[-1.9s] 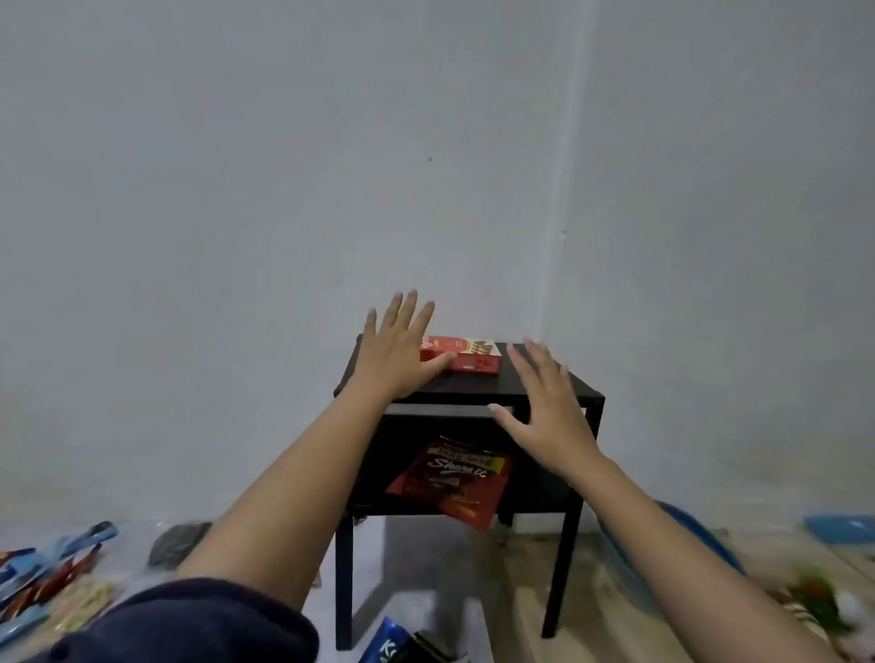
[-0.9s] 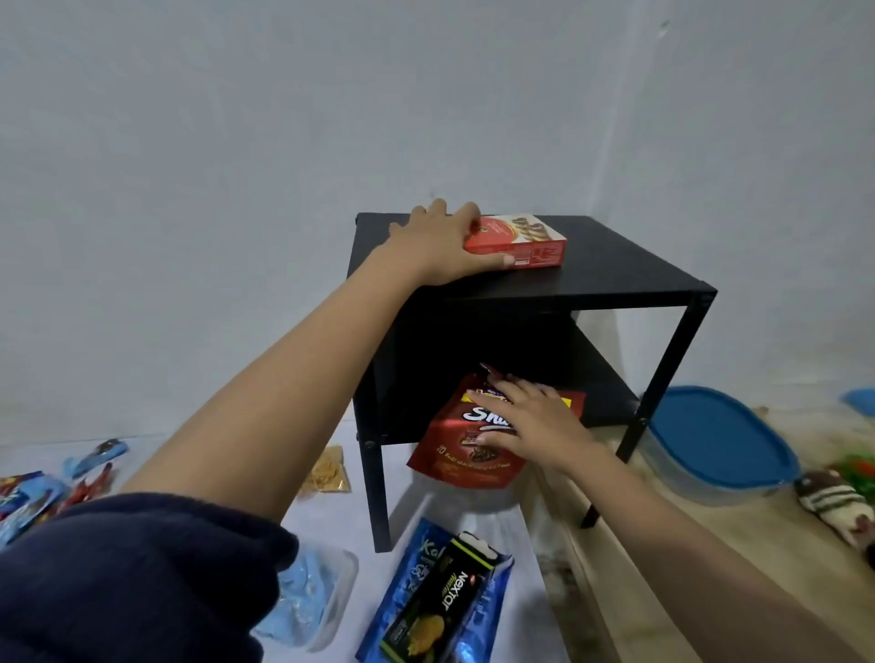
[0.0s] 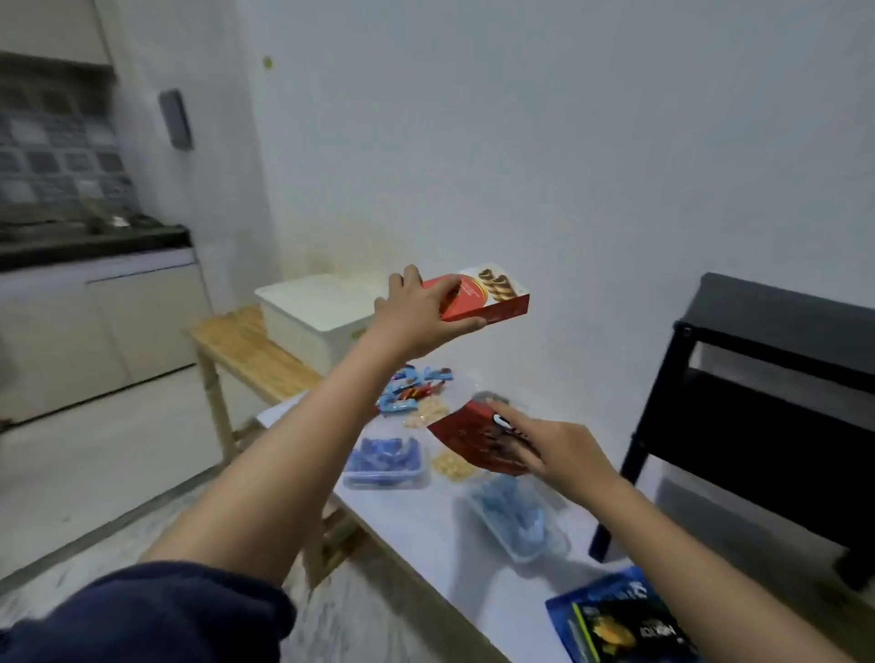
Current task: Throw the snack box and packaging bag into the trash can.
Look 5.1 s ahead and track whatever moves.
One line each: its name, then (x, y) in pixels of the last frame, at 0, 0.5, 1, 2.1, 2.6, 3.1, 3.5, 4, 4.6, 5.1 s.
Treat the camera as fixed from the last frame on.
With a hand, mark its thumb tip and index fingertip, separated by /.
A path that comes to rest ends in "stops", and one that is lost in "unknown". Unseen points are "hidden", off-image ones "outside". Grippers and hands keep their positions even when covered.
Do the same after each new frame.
red wafer snack box: (479, 295) outside outside hidden hidden hidden hidden hidden hidden hidden
dark red snack pouch: (481, 437) (151, 424) outside outside stops
black Nextar snack box: (632, 632) (632, 632) (632, 632) (632, 632) (632, 632) (632, 632) (632, 632) (637, 611) (634, 612) (631, 604)
blue Kalpa snack pouch: (615, 612) (615, 612) (615, 612) (615, 612) (615, 612) (615, 612) (615, 612) (615, 612) outside outside
left hand: (492, 316)/(467, 273) (18, 396)/outside outside outside outside (311, 440)/(311, 421) (550, 565)/(549, 528) (623, 654)/(636, 600) (625, 652)/(629, 599) (615, 646)/(622, 592)
right hand: (509, 437)/(492, 391) (155, 409)/(139, 381) outside outside (5, 429)/(26, 415) (349, 440)/(369, 414) (620, 596)/(642, 568) outside outside/(674, 658) outside

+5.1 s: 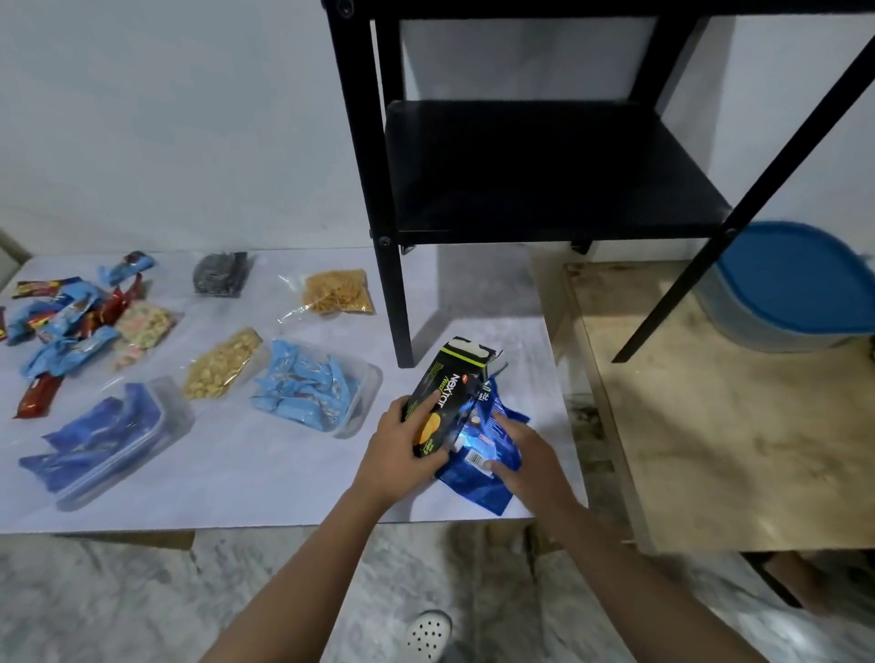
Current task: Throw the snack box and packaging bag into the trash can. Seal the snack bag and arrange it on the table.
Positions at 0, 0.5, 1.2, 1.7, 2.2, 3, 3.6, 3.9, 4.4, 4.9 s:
black Nextar snack box: (448, 396) (363, 391) outside hidden outside outside hidden hidden hidden hidden
blue Kalpa snack pouch: (481, 444) (460, 397) outside outside outside outside hidden hidden hidden hidden
left hand: (449, 447)/(437, 391) (369, 456)/(337, 389) outside unknown
right hand: (490, 464)/(495, 415) (493, 413)/(474, 366) outside outside outside outside outside outside (54, 445)/(53, 397) (229, 312)/(237, 281)

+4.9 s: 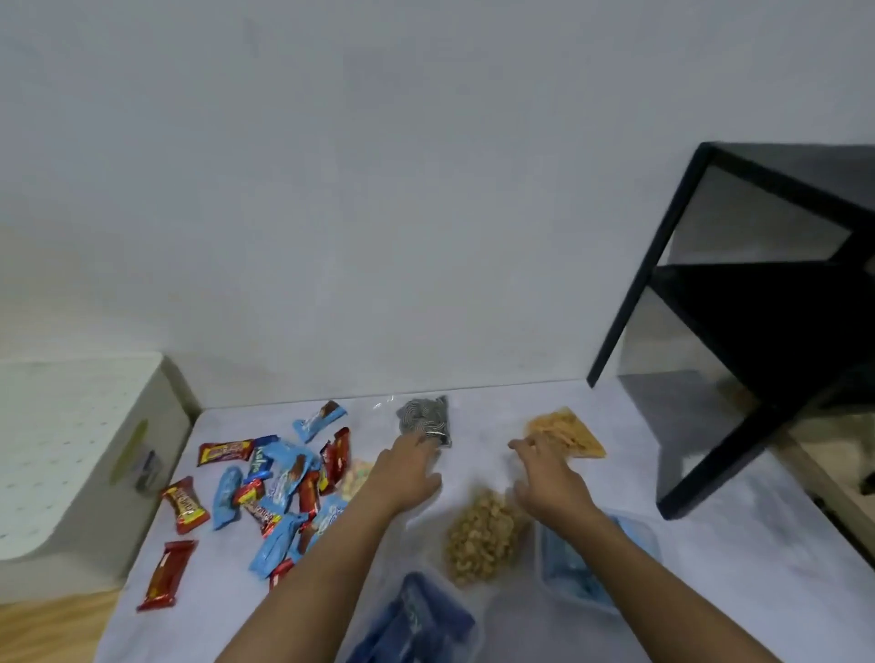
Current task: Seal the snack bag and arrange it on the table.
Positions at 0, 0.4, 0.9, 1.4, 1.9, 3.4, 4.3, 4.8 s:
clear zip bag of orange snacks: (563, 433) (563, 433) (561, 419) (545, 421) (521, 351) (497, 383) (496, 397) (498, 407)
left hand: (438, 475)/(436, 440) (494, 443)/(507, 412) (491, 442)/(505, 424) (515, 367)/(518, 366) (493, 296)/(497, 300) (489, 301)/(491, 305) (504, 310)/(513, 319) (499, 342)/(503, 351)
right hand: (520, 477)/(509, 439) (493, 484)/(507, 435) (536, 449)/(527, 451) (577, 369)/(572, 375) (569, 302)/(565, 308) (514, 308)/(513, 317) (519, 314)/(525, 324) (548, 362)/(545, 360)

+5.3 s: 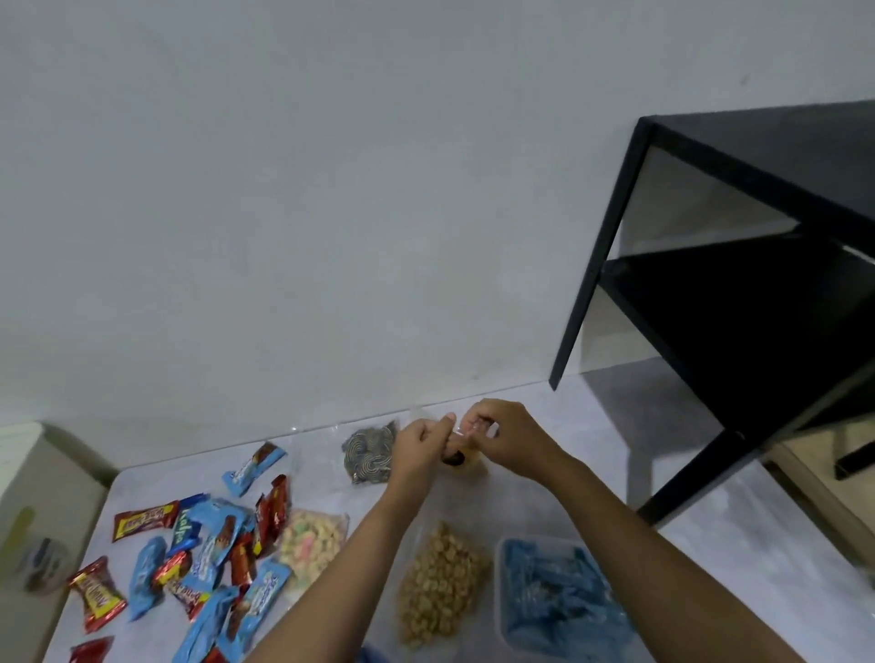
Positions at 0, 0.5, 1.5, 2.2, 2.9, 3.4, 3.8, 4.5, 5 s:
clear zip bag of orange snacks: (461, 458) (458, 461) (446, 495) (447, 504) (449, 498) (476, 429) (473, 393) stops
left hand: (460, 413)/(450, 448) (442, 427)/(451, 443) (439, 440)/(450, 462) (434, 457)/(444, 476) (434, 439)/(444, 450) (439, 385)/(445, 382) (436, 349)/(440, 346) (318, 439)/(306, 427) (306, 460)/(293, 456)
right hand: (469, 431)/(463, 436) (446, 447)/(463, 447) (472, 464)/(472, 486) (465, 463)/(454, 474) (450, 469)/(456, 460) (501, 370)/(502, 369) (494, 332)/(503, 335) (405, 441)/(402, 433) (347, 489)/(344, 483)

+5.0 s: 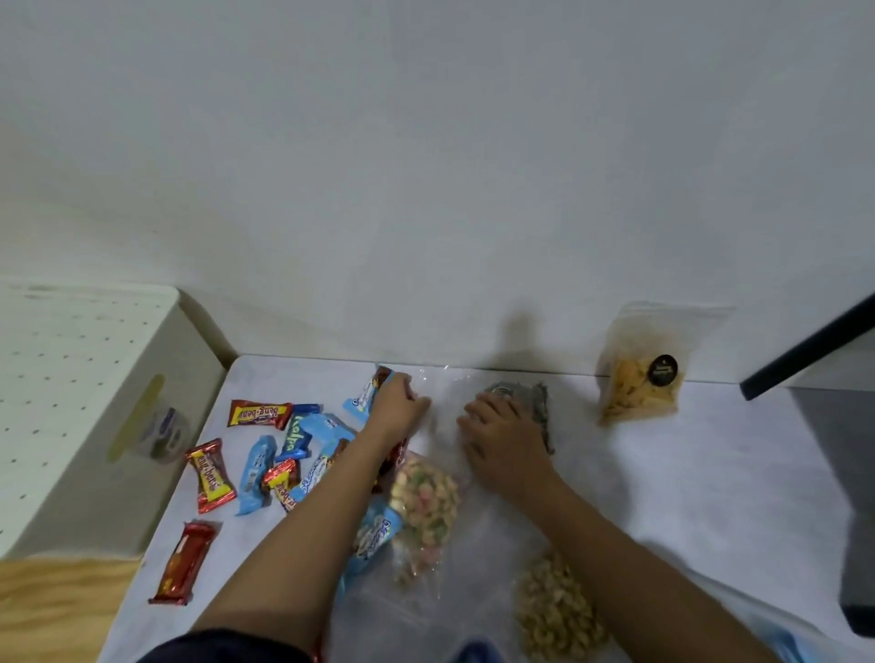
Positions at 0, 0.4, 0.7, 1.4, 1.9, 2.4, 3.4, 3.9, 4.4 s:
clear zip bag of dark striped snacks: (513, 413) (492, 402) (550, 447) (596, 512) (584, 511) (586, 505) (598, 502) stops
left hand: (428, 400)/(417, 393) (451, 354)/(449, 348) (499, 368)/(504, 378) (556, 447)/(577, 453) (544, 440)/(563, 441) (545, 428)/(555, 438) (575, 435)/(580, 439) (588, 443)/(594, 447) (605, 452)/(598, 457)
right hand: (473, 448)/(469, 440) (498, 414)/(490, 411) (578, 417)/(573, 423) (665, 497)/(659, 490) (664, 491)/(663, 488) (657, 479)/(659, 490) (618, 440)/(612, 441) (609, 450)/(605, 451) (644, 459)/(635, 449)

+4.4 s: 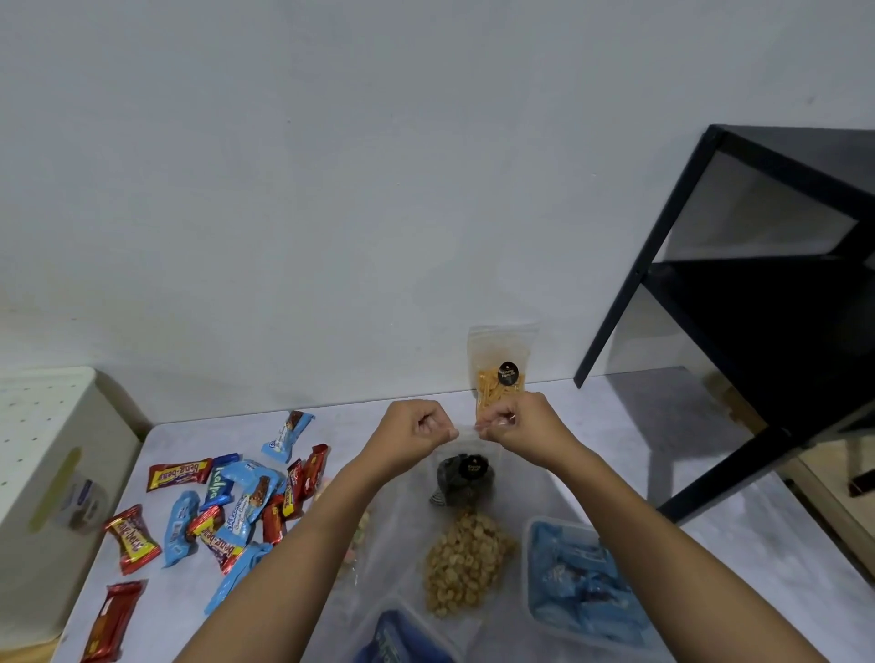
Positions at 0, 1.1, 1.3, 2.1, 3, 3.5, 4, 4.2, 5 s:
clear zip bag of dark striped snacks: (465, 474) (473, 476) (474, 477) (471, 474) (473, 474) (463, 450) (431, 381) stops
left hand: (456, 430)/(451, 434) (460, 421)/(470, 435) (456, 422)/(464, 435) (461, 432)/(467, 441) (453, 432)/(463, 438) (428, 399)/(434, 394) (396, 346)/(397, 347) (392, 342)/(393, 342) (429, 572)/(427, 530)
right hand: (481, 429)/(477, 424) (489, 436)/(481, 431) (484, 442)/(479, 437) (474, 441)/(470, 443) (472, 450)/(476, 430) (490, 397)/(482, 390) (456, 331)/(464, 330) (455, 332)/(464, 331) (476, 562)/(441, 514)

